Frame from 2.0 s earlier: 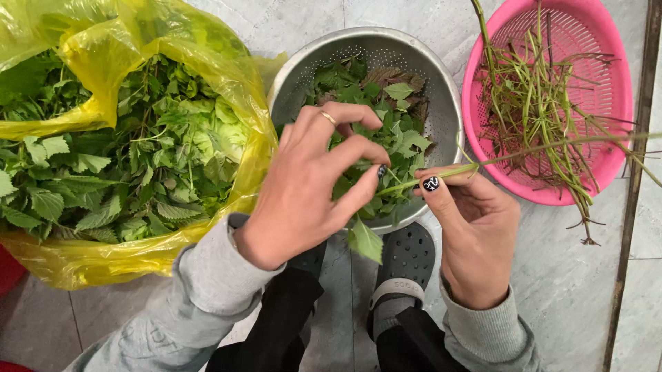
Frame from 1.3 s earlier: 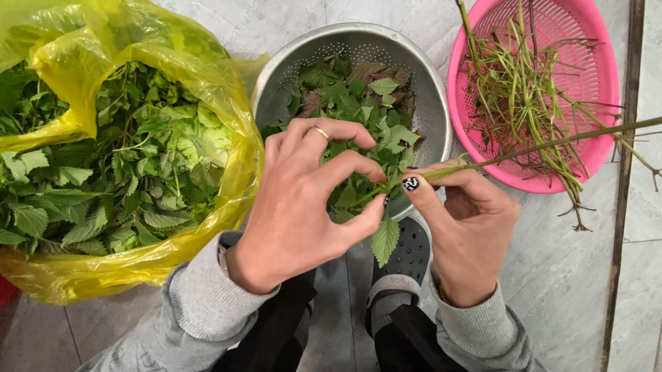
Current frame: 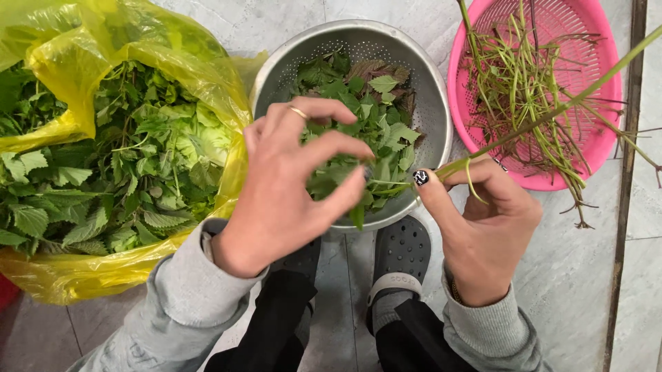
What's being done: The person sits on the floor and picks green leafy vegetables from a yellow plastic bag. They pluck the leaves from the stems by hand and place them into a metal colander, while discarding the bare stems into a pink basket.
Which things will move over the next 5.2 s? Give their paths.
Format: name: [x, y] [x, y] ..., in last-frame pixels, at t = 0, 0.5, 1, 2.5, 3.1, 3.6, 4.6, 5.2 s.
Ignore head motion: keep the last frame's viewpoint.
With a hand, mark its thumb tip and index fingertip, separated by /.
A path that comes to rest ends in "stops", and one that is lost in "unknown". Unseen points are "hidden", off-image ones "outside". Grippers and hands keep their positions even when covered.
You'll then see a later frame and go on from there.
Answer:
long branching herb stem: [507, 139] [500, 150] [496, 149] [400, 197] [402, 192] [395, 193] [388, 191] [389, 191]
left hand: [366, 175]/[366, 156] [370, 186]/[366, 179] [340, 168]/[345, 133] [363, 169]/[371, 176] [350, 174]/[356, 144] [356, 182]/[360, 174] [352, 167]/[362, 163] [376, 195]/[380, 172]
right hand: [422, 174]/[439, 185] [418, 176]/[437, 189] [448, 160]/[462, 177] [404, 196]/[405, 195] [404, 196]/[405, 186] [396, 198]/[397, 190] stops

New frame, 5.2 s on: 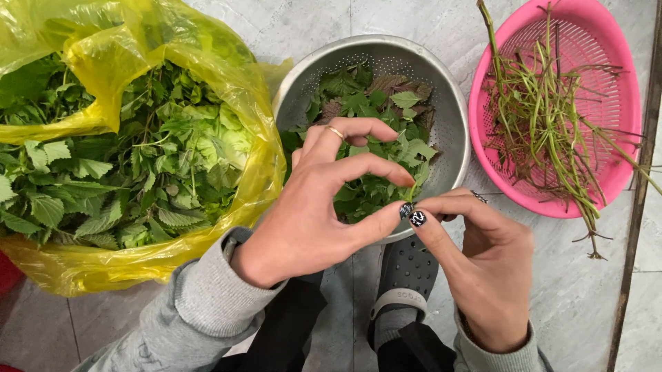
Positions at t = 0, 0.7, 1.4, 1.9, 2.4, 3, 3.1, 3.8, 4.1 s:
long branching herb stem: [414, 209] [413, 226] [414, 229] [470, 214] hidden hidden hidden hidden hidden
leafy herb sprig with curved pale stem: hidden hidden hidden hidden hidden [171, 120] [188, 122] [347, 185] [355, 194]
left hand: [403, 212]/[407, 190] [418, 190]/[403, 202] [388, 183]/[387, 174] [370, 180]/[371, 176] [179, 144]/[175, 141] [187, 125]/[183, 101] [206, 135]/[201, 109] [332, 172]/[344, 154] [345, 174]/[353, 155]
right hand: [414, 215]/[416, 208] [411, 221]/[412, 208] [419, 216]/[418, 202] [516, 190]/[523, 177] [527, 183]/[525, 181] [388, 214]/[384, 195] [376, 214]/[374, 196] [363, 197]/[353, 186] [363, 208]/[357, 203]

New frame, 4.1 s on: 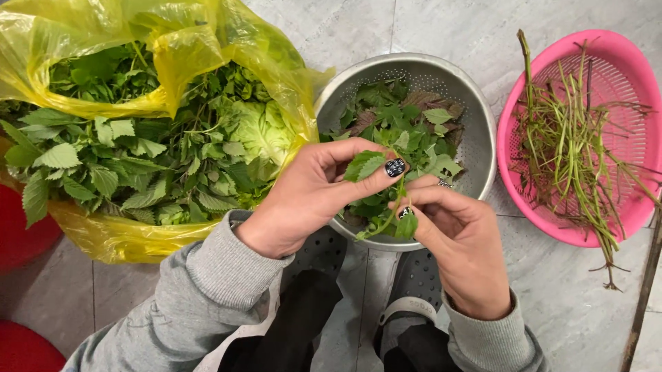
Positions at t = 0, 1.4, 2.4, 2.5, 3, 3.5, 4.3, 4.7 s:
leafy herb sprig with curved pale stem: [398, 196] [461, 184] [461, 190] [459, 189] [459, 191] [459, 191] [435, 201] [434, 200]
left hand: [394, 177]/[401, 161] [408, 197]/[415, 184] [419, 225]/[421, 220] [414, 216]/[417, 209] [413, 232]/[432, 216] [420, 229]/[428, 225] [410, 189]/[420, 174] [416, 193]/[412, 186]
right hand: [402, 211]/[397, 205] [457, 199]/[442, 191] [454, 211]/[441, 190] [455, 210]/[444, 191] [455, 208]/[441, 198] [453, 210]/[438, 201] [435, 213]/[427, 209] [430, 217]/[423, 210]

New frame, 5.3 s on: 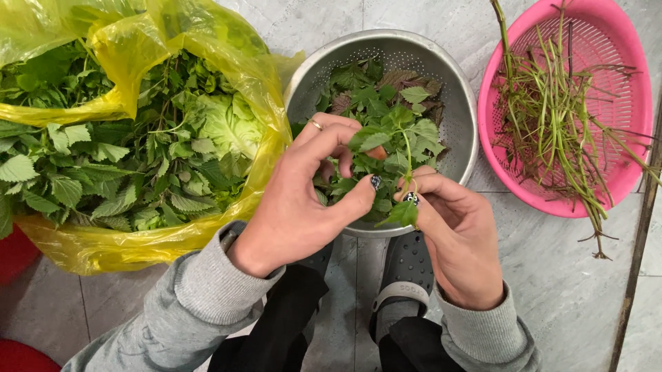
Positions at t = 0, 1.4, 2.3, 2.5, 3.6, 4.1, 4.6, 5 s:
leafy herb sprig with curved pale stem: [408, 174] [398, 182] [395, 171] [395, 171] [395, 171] [395, 170] [415, 169] [420, 169]
left hand: [369, 182]/[365, 160] [381, 188]/[380, 183] [390, 187]/[386, 179] [385, 184]/[386, 173] [383, 186]/[386, 177] [382, 185]/[379, 183] [366, 170]/[366, 163] [334, 178]/[349, 141]
right hand: [407, 200]/[401, 195] [402, 203]/[401, 197] [401, 196]/[405, 195] [402, 197]/[404, 196] [401, 199]/[402, 198] [402, 198]/[404, 199] [413, 194]/[416, 191] [417, 194]/[422, 191]

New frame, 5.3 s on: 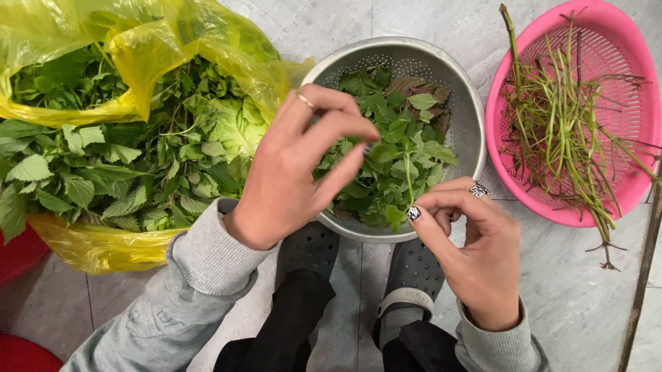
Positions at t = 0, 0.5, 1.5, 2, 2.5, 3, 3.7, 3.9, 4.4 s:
leafy herb sprig with curved pale stem: [410, 184] [392, 194] [399, 193] [398, 192] [400, 193] [406, 192] [413, 208] stops
left hand: [365, 142]/[368, 129] [369, 167]/[378, 151] [361, 174]/[376, 167] [364, 167]/[369, 162] [373, 183]/[373, 167] [363, 162]/[369, 153] [381, 173]/[385, 159] [381, 168]/[383, 163] [373, 169]/[373, 164]
right hand: [414, 212]/[415, 209] [408, 220]/[405, 216] [413, 218]/[411, 211] [414, 218]/[412, 212] [414, 218]/[412, 211] [417, 215]/[414, 209] [418, 223]/[409, 220] stops

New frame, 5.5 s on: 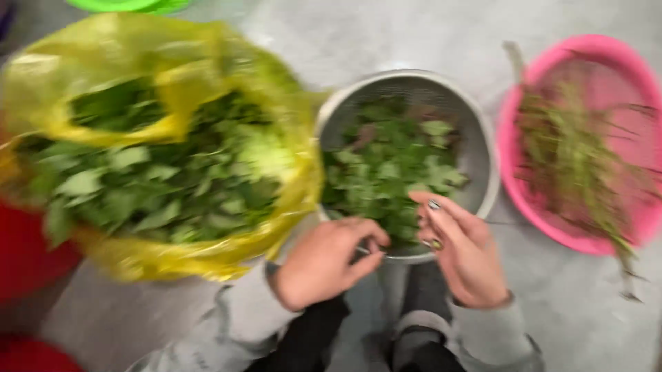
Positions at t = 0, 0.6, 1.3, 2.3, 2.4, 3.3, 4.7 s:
short thin herb sprig: hidden hidden hidden hidden hidden [209, 145] [396, 210]
left hand: [381, 256]/[384, 246] [276, 185]/[264, 175] [358, 224]/[353, 211] [351, 204]/[360, 184] [308, 178]/[311, 164] [200, 154]/[205, 145] [385, 225]/[395, 210]
right hand: [431, 212]/[415, 196] [386, 240]/[375, 231] [368, 217]/[368, 223] [498, 187]/[487, 176] [469, 191]/[452, 195] [399, 229]/[384, 233] [394, 244]/[391, 237]

